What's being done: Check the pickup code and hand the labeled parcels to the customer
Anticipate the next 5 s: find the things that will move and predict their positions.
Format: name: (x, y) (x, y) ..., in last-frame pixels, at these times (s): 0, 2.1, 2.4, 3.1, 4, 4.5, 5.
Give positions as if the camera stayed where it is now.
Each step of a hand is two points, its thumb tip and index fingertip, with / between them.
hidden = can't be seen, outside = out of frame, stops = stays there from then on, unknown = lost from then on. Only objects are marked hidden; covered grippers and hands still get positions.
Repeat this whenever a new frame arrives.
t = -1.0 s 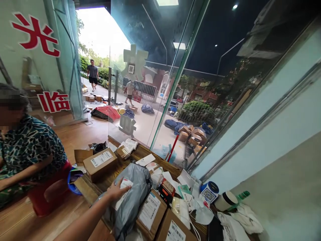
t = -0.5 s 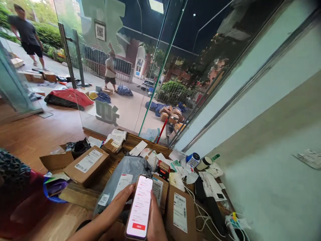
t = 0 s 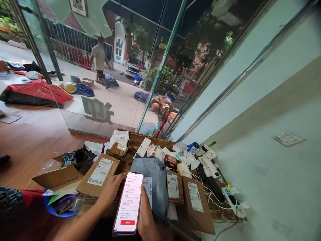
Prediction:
smartphone: (129, 203) hidden (136, 172) (103, 179) (111, 183) (126, 183) (106, 191)
small black parcel with white label: hidden (115, 132) (115, 132) (115, 132) (115, 132) (108, 146) (95, 157)
left hand: (128, 172)/(128, 183) (140, 172)/(138, 168) unknown

